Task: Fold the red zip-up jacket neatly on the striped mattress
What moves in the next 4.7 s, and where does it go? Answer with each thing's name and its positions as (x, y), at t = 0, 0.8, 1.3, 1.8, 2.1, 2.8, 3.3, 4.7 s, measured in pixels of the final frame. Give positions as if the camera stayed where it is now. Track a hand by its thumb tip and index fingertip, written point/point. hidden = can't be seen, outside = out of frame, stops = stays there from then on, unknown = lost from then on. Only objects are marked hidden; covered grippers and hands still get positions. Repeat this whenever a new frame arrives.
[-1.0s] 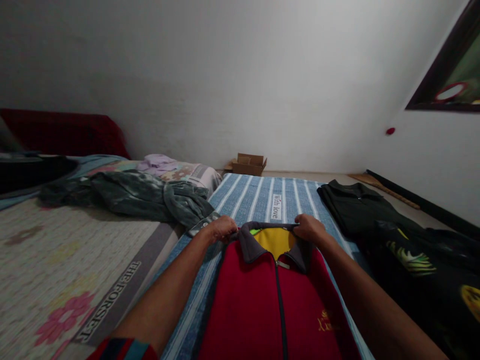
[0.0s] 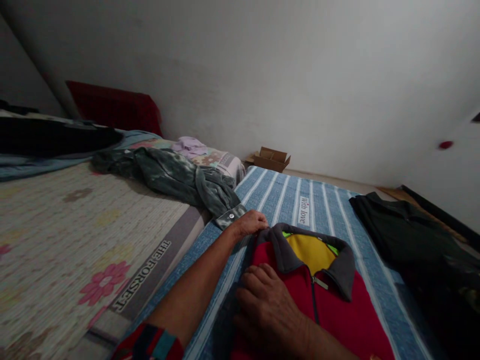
red zip-up jacket: (311, 305) (312, 307) (304, 309) (301, 308) (300, 303) (310, 314) (304, 306) (307, 309)
left hand: (268, 228)/(266, 229) (270, 227)/(267, 228) (261, 218)/(262, 218) (279, 224)/(284, 226) (279, 223)/(281, 226) (326, 235)/(322, 240) (329, 256)/(329, 256) (344, 253)/(347, 257)
right hand: (230, 321)/(240, 314) (230, 322)/(240, 314) (227, 320)/(242, 308) (226, 318)/(239, 300) (227, 317)/(234, 296) (360, 273)/(347, 275) (355, 261)/(344, 260) (351, 262)/(348, 264)

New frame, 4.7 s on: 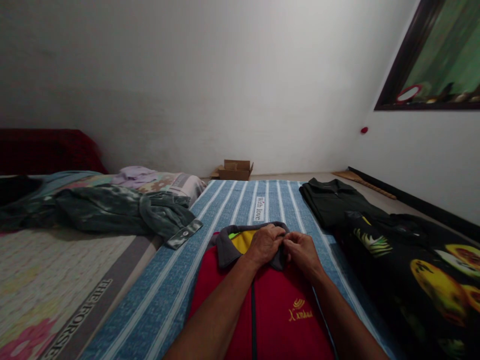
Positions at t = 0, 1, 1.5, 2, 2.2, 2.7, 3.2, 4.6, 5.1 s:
left hand: (282, 239)/(286, 241) (278, 237)/(278, 245) (275, 227)/(276, 238) (277, 248)/(272, 245) (273, 251)/(276, 243) (283, 238)/(278, 239) (280, 233)/(280, 227) (275, 229)/(273, 215) (269, 247)/(271, 241)
right hand: (285, 243)/(284, 247) (282, 253)/(282, 257) outside (264, 324)/(254, 341) (276, 269)/(269, 267) (267, 277)/(263, 278) (267, 278)/(262, 279) (266, 279)/(258, 275) (268, 281)/(256, 272)

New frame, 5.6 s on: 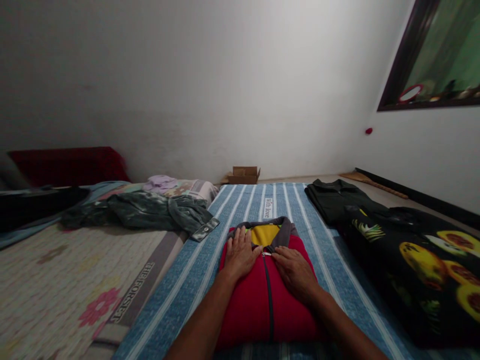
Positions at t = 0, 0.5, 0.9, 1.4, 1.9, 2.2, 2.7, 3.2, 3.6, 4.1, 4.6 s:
left hand: (260, 246)/(249, 231) (267, 240)/(250, 232) (268, 244)/(250, 232) stops
right hand: (277, 261)/(269, 258) (277, 261)/(269, 259) (275, 249)/(274, 257) (257, 229)/(261, 228) (259, 230)/(261, 227) (255, 229)/(257, 227) (254, 230)/(257, 230) (251, 232)/(249, 227) (250, 228)/(250, 230) (255, 232)/(263, 230) (261, 229)/(268, 228)

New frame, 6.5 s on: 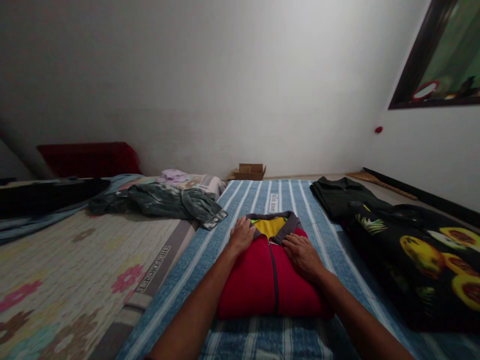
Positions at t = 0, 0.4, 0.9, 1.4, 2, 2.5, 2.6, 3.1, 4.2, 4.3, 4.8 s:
red zip-up jacket: (273, 266) (274, 267) (274, 266) (273, 264) (273, 266) (273, 266) (273, 266) (273, 266) (273, 266) (273, 266) (268, 255)
left hand: (253, 226)/(253, 224) (259, 235)/(254, 224) (259, 234)/(255, 223) (266, 235)/(264, 231) outside/(362, 312) (370, 339)/(360, 319) (375, 348)/(357, 320) (369, 344)/(356, 313) (286, 235)/(289, 239) (285, 235)/(287, 239) (282, 234)/(285, 238)
right hand: (285, 247)/(280, 245) (285, 248)/(280, 244) (286, 248)/(281, 244) (287, 246)/(282, 241) (287, 246)/(282, 241) (288, 247)/(283, 241) (288, 247)/(283, 241) (289, 247)/(283, 240) (287, 247)/(280, 242) (287, 246)/(281, 241) (298, 221)/(294, 215)

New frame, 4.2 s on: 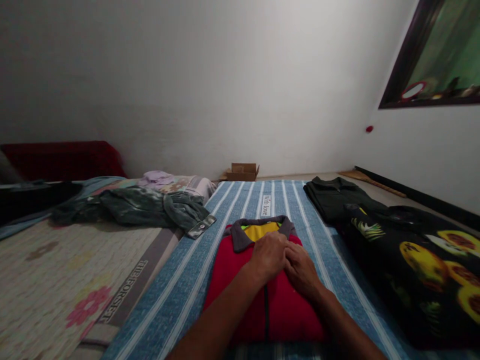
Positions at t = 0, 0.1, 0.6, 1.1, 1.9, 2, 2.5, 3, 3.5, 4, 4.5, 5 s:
red zip-up jacket: (265, 280) (265, 280) (260, 266) (260, 259) (260, 255) stops
right hand: (280, 258)/(273, 253) (280, 257)/(273, 252) (292, 227)/(288, 220) (288, 225)/(284, 224) (285, 222)/(283, 224) (284, 223)/(282, 223) (282, 224)/(280, 222) (285, 222)/(283, 224) (285, 224)/(283, 224) (285, 220)/(283, 224) (289, 215)/(286, 224) (284, 217)/(288, 220)

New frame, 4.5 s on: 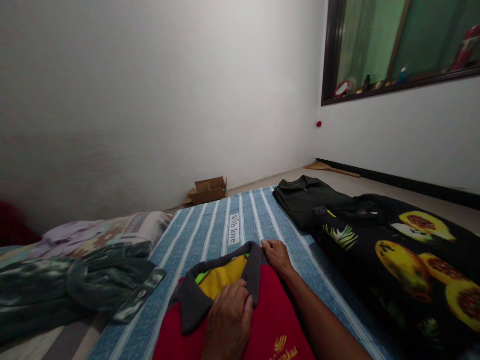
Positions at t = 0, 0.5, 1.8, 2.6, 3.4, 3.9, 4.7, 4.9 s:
red zip-up jacket: (232, 313) (232, 315) outside outside outside outside (237, 338) (236, 337)
left hand: (245, 297)/(252, 297) (245, 298)/(252, 299) (253, 302)/(253, 304) (254, 302)/(254, 303) (254, 305)/(254, 306) (228, 321)/(219, 309) (238, 310)/(225, 290) (238, 309)/(224, 289)
right hand: (262, 240)/(261, 252) (257, 246)/(262, 246) (279, 288)/(281, 281) (284, 333)/(283, 330) (285, 329)/(289, 338) (285, 330)/(287, 336) (286, 317)/(294, 326) (286, 316)/(294, 325)

